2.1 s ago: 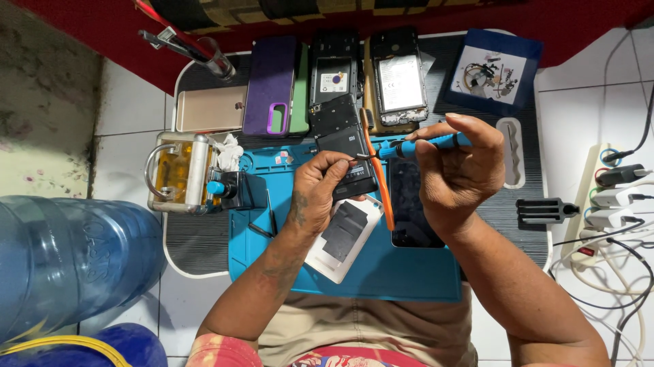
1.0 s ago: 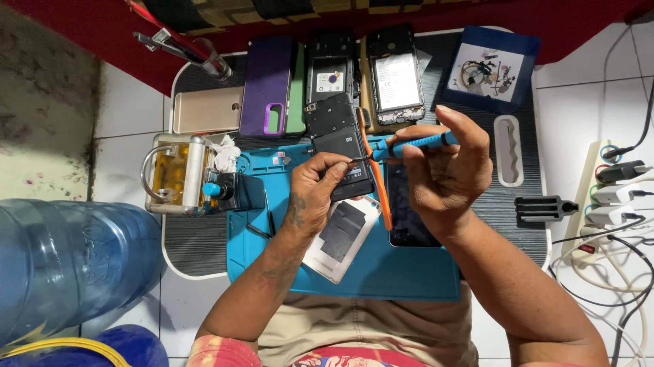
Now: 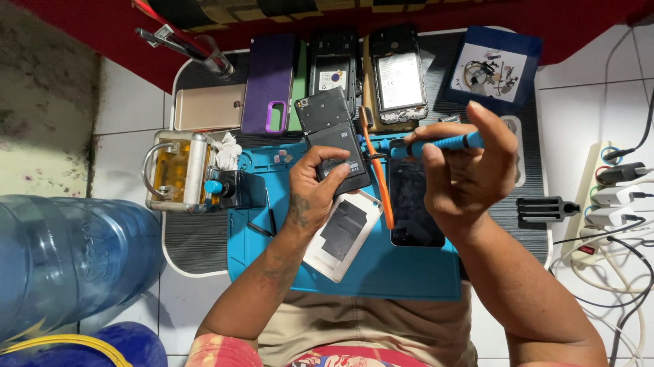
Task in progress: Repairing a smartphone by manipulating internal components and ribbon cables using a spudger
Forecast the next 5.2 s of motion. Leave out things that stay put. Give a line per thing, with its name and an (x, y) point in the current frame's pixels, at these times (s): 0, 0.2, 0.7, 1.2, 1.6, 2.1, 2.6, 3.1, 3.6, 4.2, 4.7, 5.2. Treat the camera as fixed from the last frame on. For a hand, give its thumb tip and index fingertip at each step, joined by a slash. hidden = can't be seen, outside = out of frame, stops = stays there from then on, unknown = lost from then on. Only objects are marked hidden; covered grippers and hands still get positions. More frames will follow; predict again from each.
black smartphone with exposed battery: (332, 141) (326, 137) (321, 135) (322, 136) (321, 135) (322, 135) (321, 133) (316, 132) (313, 130) (318, 132) (324, 134) (324, 133)
blue precision screwdriver: (427, 147) (419, 163) (403, 174) (402, 172) (403, 171) (398, 172) (394, 173) (387, 170) stops
left hand: (346, 166)/(345, 157) (349, 165)/(341, 151) (342, 164)/(333, 138) (343, 163)/(334, 137) (342, 163)/(334, 136) (343, 164)/(334, 135) (342, 162)/(333, 133) (339, 159)/(327, 129) (336, 157)/(324, 127) (340, 159)/(328, 127) stops
right hand: (433, 145)/(470, 110) (418, 165)/(446, 139) (395, 176)/(406, 158) (392, 172)/(400, 154) (392, 172)/(400, 152) (390, 174)/(383, 152) (388, 172)/(373, 172) (392, 169)/(377, 162) (383, 173)/(371, 159) (387, 169)/(373, 146) (383, 171)/(371, 151) (384, 168)/(370, 150)

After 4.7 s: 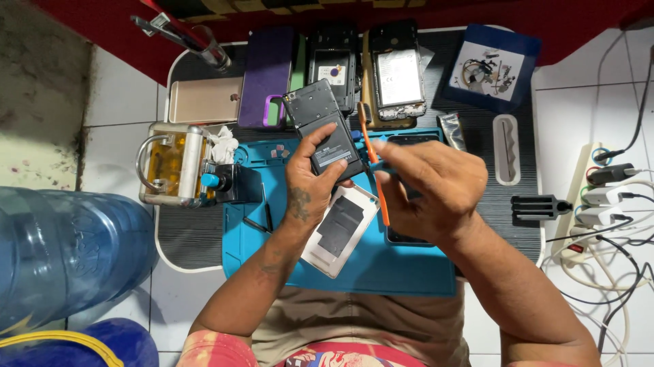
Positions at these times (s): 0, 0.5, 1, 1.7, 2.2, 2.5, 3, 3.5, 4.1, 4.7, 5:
black smartphone with exposed battery: (323, 131) (323, 130) (325, 130) (325, 130) (327, 132) (327, 131) (328, 132) (327, 132) (344, 141) (353, 148) (351, 147)
blue precision screwdriver: (388, 166) (385, 167) (384, 169) (392, 162) (384, 168) (382, 169) (393, 164) (395, 163) (416, 133) (407, 136) (407, 136)
left hand: (343, 159)/(331, 124) (342, 159)/(329, 122) (344, 159)/(330, 121) (343, 159)/(330, 121) (346, 161)/(331, 121) (345, 159)/(330, 120) (345, 160)/(330, 119) (345, 160)/(330, 119) (346, 163)/(359, 159) (360, 172)/(368, 166) (363, 171)/(363, 168)
right hand: (384, 169)/(373, 148) (386, 165)/(372, 147) (387, 165)/(372, 149) (384, 159)/(374, 133) (387, 164)/(367, 150) (384, 165)/(362, 150) (387, 159)/(375, 134) (389, 153)/(379, 134) (428, 118)/(450, 61) (418, 116)/(447, 64) (417, 119)/(448, 64)

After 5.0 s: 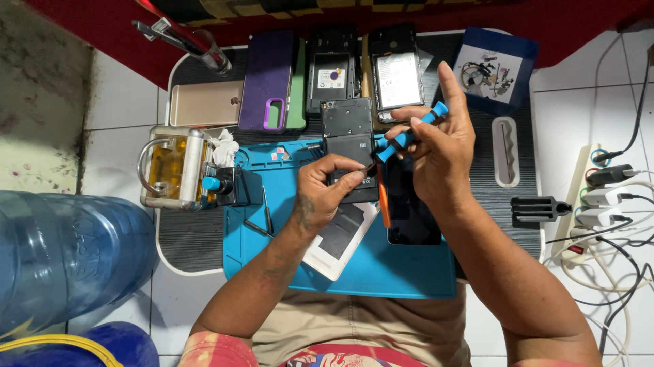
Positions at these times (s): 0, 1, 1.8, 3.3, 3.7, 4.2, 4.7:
left hand: (362, 173)/(361, 170) (364, 175)/(362, 173) (365, 172)/(366, 162) (358, 166)/(356, 161) (362, 171)/(362, 163) (357, 164)/(359, 156) (352, 162)/(353, 153)
right hand: (414, 121)/(445, 66) (412, 122)/(440, 69) (406, 120)/(438, 73) (395, 120)/(430, 73) (399, 119)/(433, 75) (395, 120)/(426, 75) (397, 118)/(428, 77)

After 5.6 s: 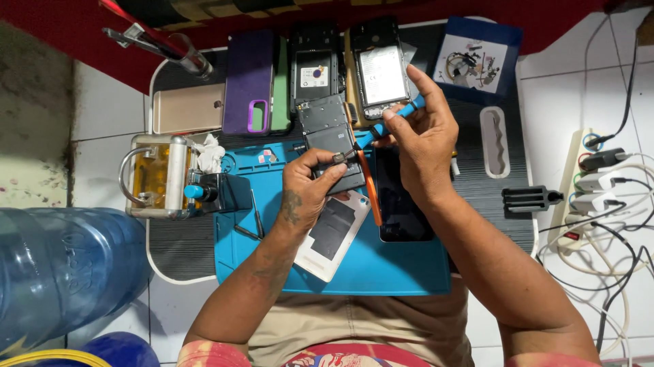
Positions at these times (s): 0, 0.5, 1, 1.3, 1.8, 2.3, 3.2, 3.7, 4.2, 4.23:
black smartphone with exposed battery: (331, 143) (328, 142) (332, 146) (333, 147) (334, 149) (335, 149) (336, 150) (346, 159) stops
left hand: (345, 165)/(342, 164) (340, 162)/(341, 153) (332, 159)/(342, 161) (331, 159)/(339, 168) (333, 160)/(339, 172) (333, 160)/(340, 172) (337, 164)/(340, 173) (339, 171)/(344, 177) stops
right hand: (386, 113)/(411, 69) (385, 113)/(409, 71) (386, 115)/(411, 70) (386, 116)/(410, 68) (385, 116)/(408, 70) (388, 120)/(417, 61) (383, 120)/(411, 62) (388, 127)/(405, 58) (388, 125)/(417, 52) (389, 124)/(419, 52)

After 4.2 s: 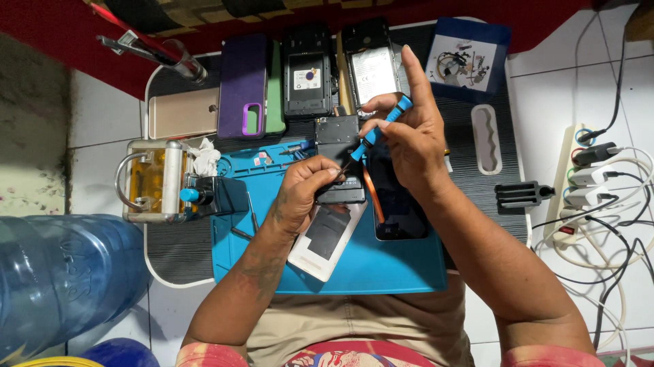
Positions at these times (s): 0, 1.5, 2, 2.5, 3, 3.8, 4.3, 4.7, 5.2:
blue precision screwdriver: (376, 134) (389, 126) (384, 128) (378, 132) (379, 133) (383, 128) (380, 129) (386, 128) (390, 129)
left hand: (336, 170)/(342, 176) (338, 166)/(343, 163) (340, 165)/(344, 166) (337, 163)/(338, 167) (336, 165)/(340, 165) (332, 163)/(345, 165) (333, 162)/(343, 167) (333, 165)/(349, 164) (331, 163)/(333, 172)
right hand: (381, 123)/(409, 52) (399, 119)/(435, 54) (393, 118)/(428, 57) (388, 127)/(422, 63) (390, 129)/(423, 65) (394, 122)/(429, 58) (388, 124)/(424, 60) (397, 116)/(430, 56) (401, 121)/(438, 55)

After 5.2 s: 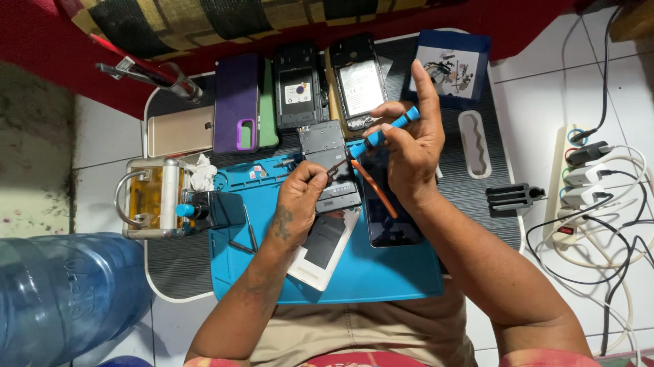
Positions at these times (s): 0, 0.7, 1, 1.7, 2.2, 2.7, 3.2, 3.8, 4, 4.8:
blue precision screwdriver: (377, 138) (385, 136) (384, 138) (391, 141) (390, 143) (390, 145) (387, 148) (387, 149) (387, 148) (380, 147)
left hand: (323, 173)/(327, 181) (331, 181)/(329, 185) (335, 183)/(336, 185) (332, 183)/(335, 184) (334, 187)/(332, 184) (332, 184)/(331, 181) stops
right hand: (387, 130)/(419, 66) (394, 127)/(431, 63) (396, 128)/(433, 62) (402, 130)/(443, 65) (401, 131)/(443, 68) (401, 135)/(445, 70) (401, 139)/(440, 78) (399, 138)/(436, 78) (400, 139)/(436, 78) (384, 142)/(417, 109)

